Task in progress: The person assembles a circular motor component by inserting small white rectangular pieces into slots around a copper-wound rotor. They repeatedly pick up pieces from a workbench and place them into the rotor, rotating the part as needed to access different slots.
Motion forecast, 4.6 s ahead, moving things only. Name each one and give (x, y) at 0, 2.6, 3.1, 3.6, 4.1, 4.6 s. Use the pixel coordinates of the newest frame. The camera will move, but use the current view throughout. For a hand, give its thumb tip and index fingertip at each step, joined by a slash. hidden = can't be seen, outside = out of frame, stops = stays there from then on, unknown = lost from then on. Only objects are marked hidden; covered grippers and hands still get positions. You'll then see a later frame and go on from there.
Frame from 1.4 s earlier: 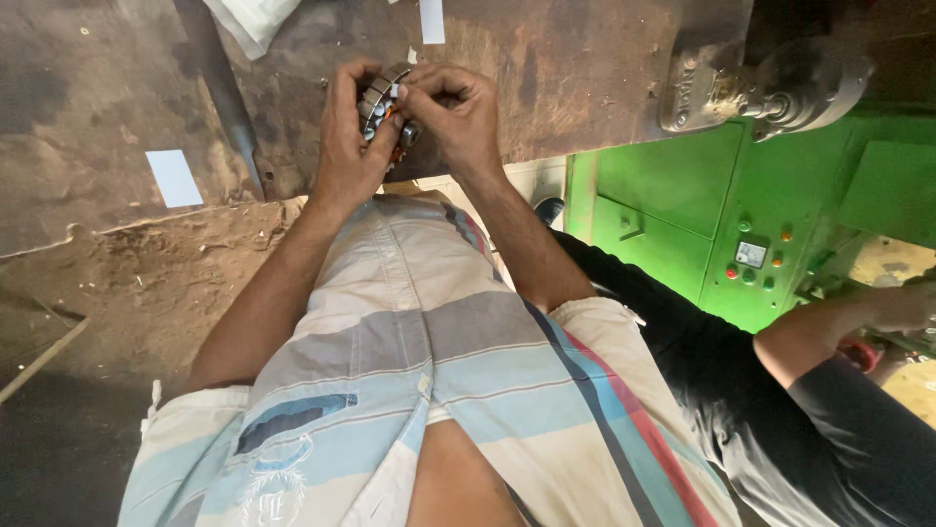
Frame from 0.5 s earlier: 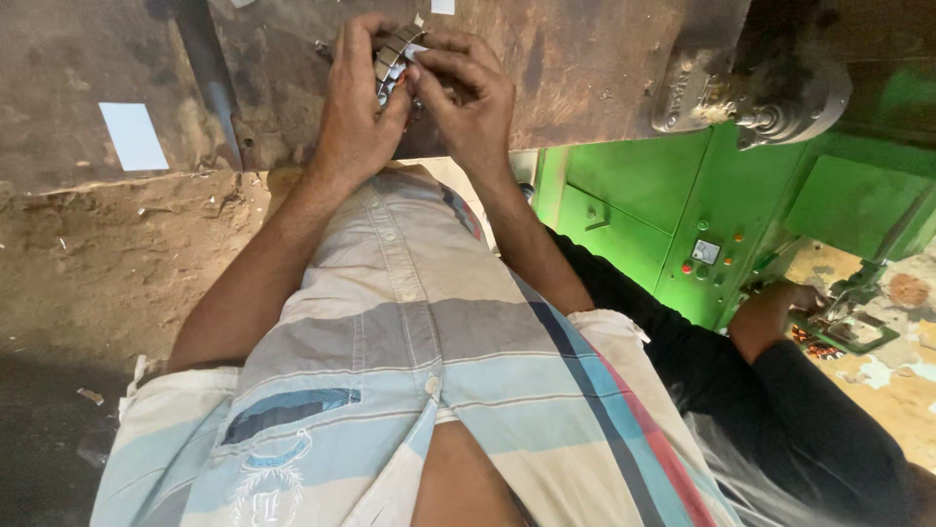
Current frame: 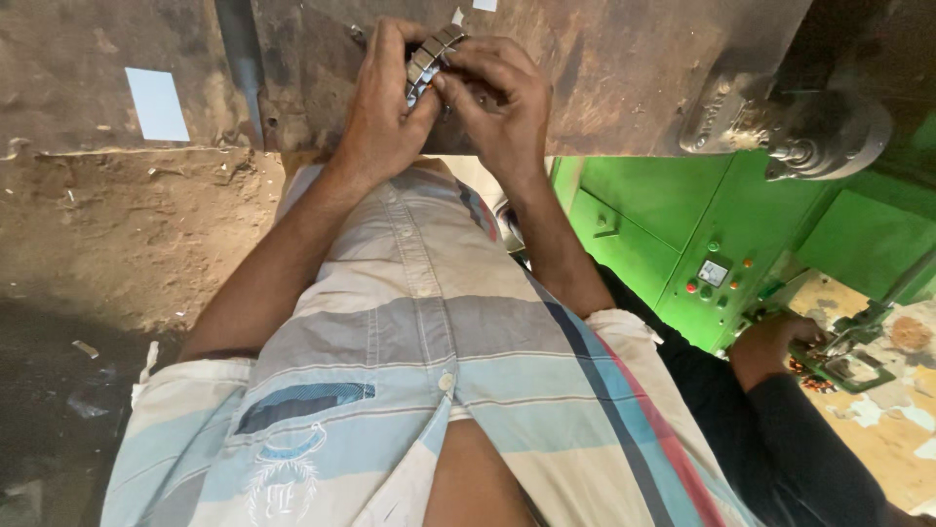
copper-wound motor rotor: (427, 66) (453, 91) (445, 78) (438, 84) (436, 77) (433, 69)
small white insulation piece: hidden hidden outside (456, 41) (452, 39) (448, 47)
left hand: (433, 85)/(423, 37) (443, 99)/(443, 19) (448, 87)/(422, 34) (444, 92)/(454, 47) (440, 87)/(433, 15) (434, 88)/(429, 13)

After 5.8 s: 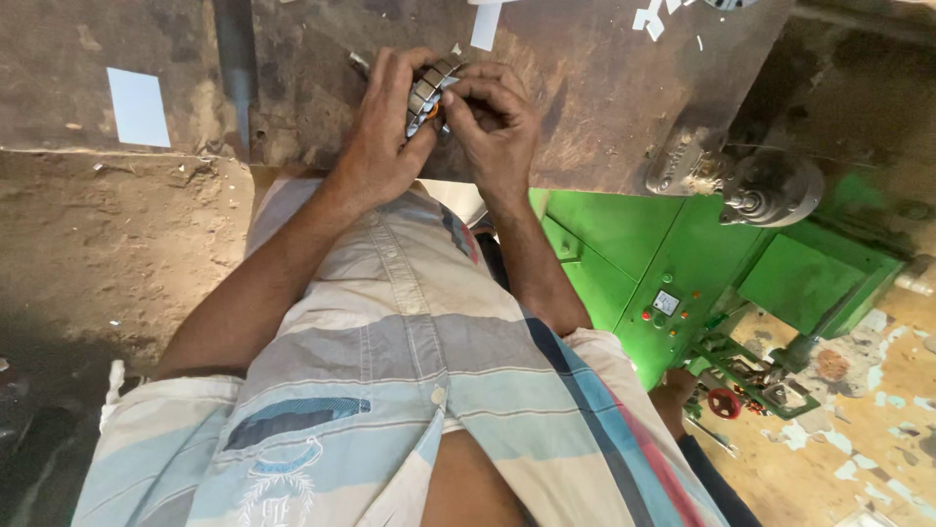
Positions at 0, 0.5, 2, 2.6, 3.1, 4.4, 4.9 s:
copper-wound motor rotor: (429, 97) (428, 96) (436, 97) (432, 105) (435, 99) (450, 105) (466, 109)
left hand: (426, 123)/(428, 56) (428, 115)/(429, 52) (429, 124)/(421, 65) (430, 131)/(414, 81) (431, 125)/(420, 80) (448, 81)/(432, 68) (480, 102)/(454, 58)
right hand: (448, 98)/(451, 89) (446, 90)/(451, 79) (463, 101)/(495, 70) (445, 103)/(465, 64) (448, 95)/(461, 56) unknown

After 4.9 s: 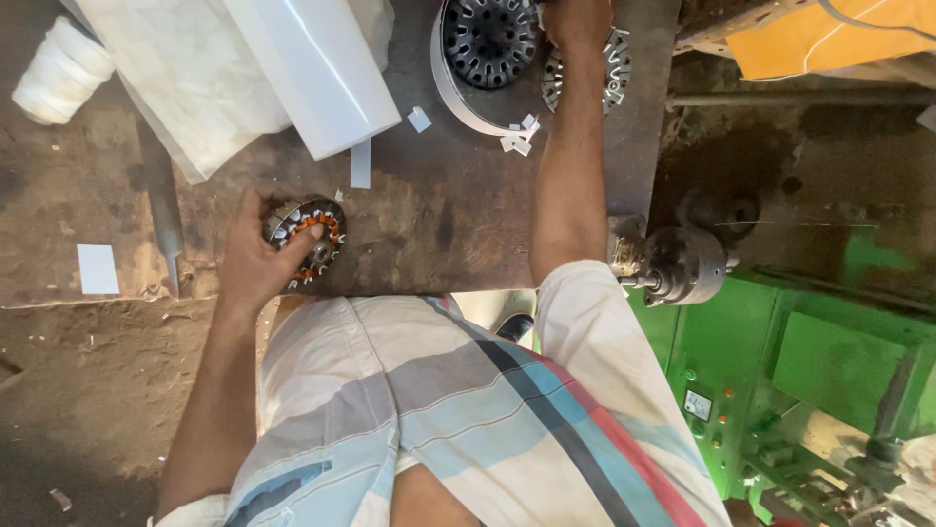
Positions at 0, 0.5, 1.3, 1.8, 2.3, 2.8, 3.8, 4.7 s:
copper-wound motor rotor: (306, 239) (297, 241) (274, 245) (281, 238) (280, 234) (277, 230) (288, 231) (275, 231)
left hand: (315, 232)/(289, 205) (303, 237)/(276, 209) (282, 257)/(266, 213) (294, 260)/(263, 207) (293, 251)/(265, 210) (288, 251)/(263, 216) (282, 256)/(261, 213) (276, 249)/(261, 214)
right hand: (550, 5)/outside outside (305, 232)/(307, 232) (301, 229)/(303, 232) (293, 225)/(292, 229) (297, 234)/(293, 227) (314, 226)/(319, 190) (298, 227)/(291, 196)

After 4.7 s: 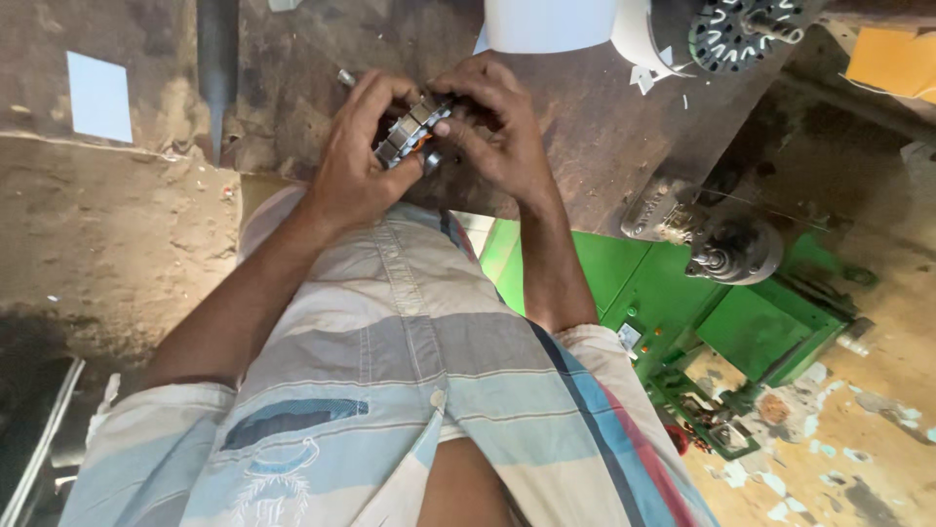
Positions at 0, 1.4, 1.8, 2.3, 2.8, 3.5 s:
copper-wound motor rotor: (414, 129) (436, 134) (433, 144) (445, 143) (444, 154) (444, 142)
left hand: (413, 153)/(412, 105) (429, 133)/(420, 62) (423, 142)/(415, 78) (449, 143)/(431, 102) (444, 136)/(431, 109) (448, 121)/(435, 99)
right hand: (439, 129)/(440, 86) (439, 118)/(425, 82) (441, 121)/(423, 91) (546, 95)/(572, 60) outside outside

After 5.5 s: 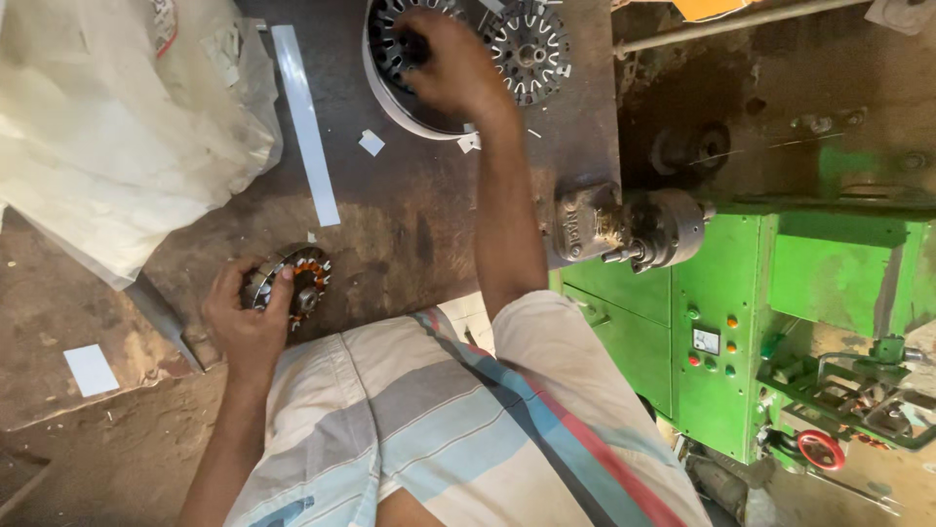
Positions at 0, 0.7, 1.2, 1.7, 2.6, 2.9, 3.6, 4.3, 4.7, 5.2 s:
copper-wound motor rotor: (290, 285) (291, 286) (282, 289) (284, 288) (264, 293) (267, 291) (267, 282) (277, 281) (266, 285) (276, 282)
small white insulation piece: (371, 142) (371, 142) (371, 142) (371, 142) (371, 142) (371, 142) (371, 142) (371, 142) (391, 214) (414, 294)
dark slotted motor core: (415, 44) (457, 133) stops
left hand: (284, 271)/(264, 266) (285, 273)/(264, 270) (285, 286)/(259, 270) (289, 294)/(251, 273) (280, 302)/(229, 258) (283, 298)/(241, 263) (275, 294)/(244, 272) (283, 294)/(251, 270) (280, 288)/(251, 273) (288, 283)/(255, 262)
right hand: (427, 54)/(420, 19) (489, 49)/(485, 40) unknown

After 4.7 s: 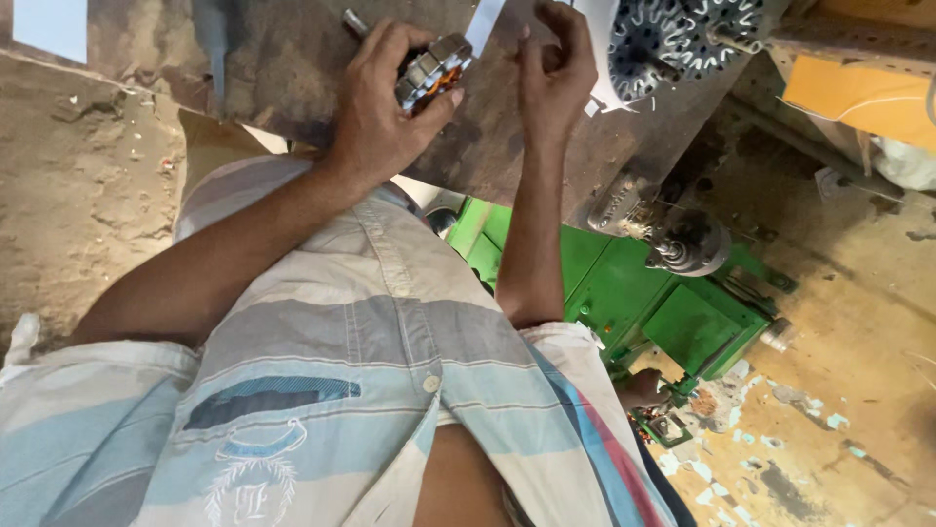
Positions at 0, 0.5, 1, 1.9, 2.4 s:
copper-wound motor rotor: (434, 73) (443, 78) (432, 99) (417, 81) (419, 72)
small white insulation piece: (524, 84) (486, 176) (448, 94) (440, 64) hidden
left hand: (446, 88)/(430, 47) (451, 88)/(442, 37) (431, 96)/(430, 41) (423, 101)/(431, 39) (420, 92)/(421, 36)
right hand: (517, 30)/outside (469, 203)/(480, 181) (455, 118)/(465, 102) (456, 68)/(456, 78) (447, 66)/(451, 72)

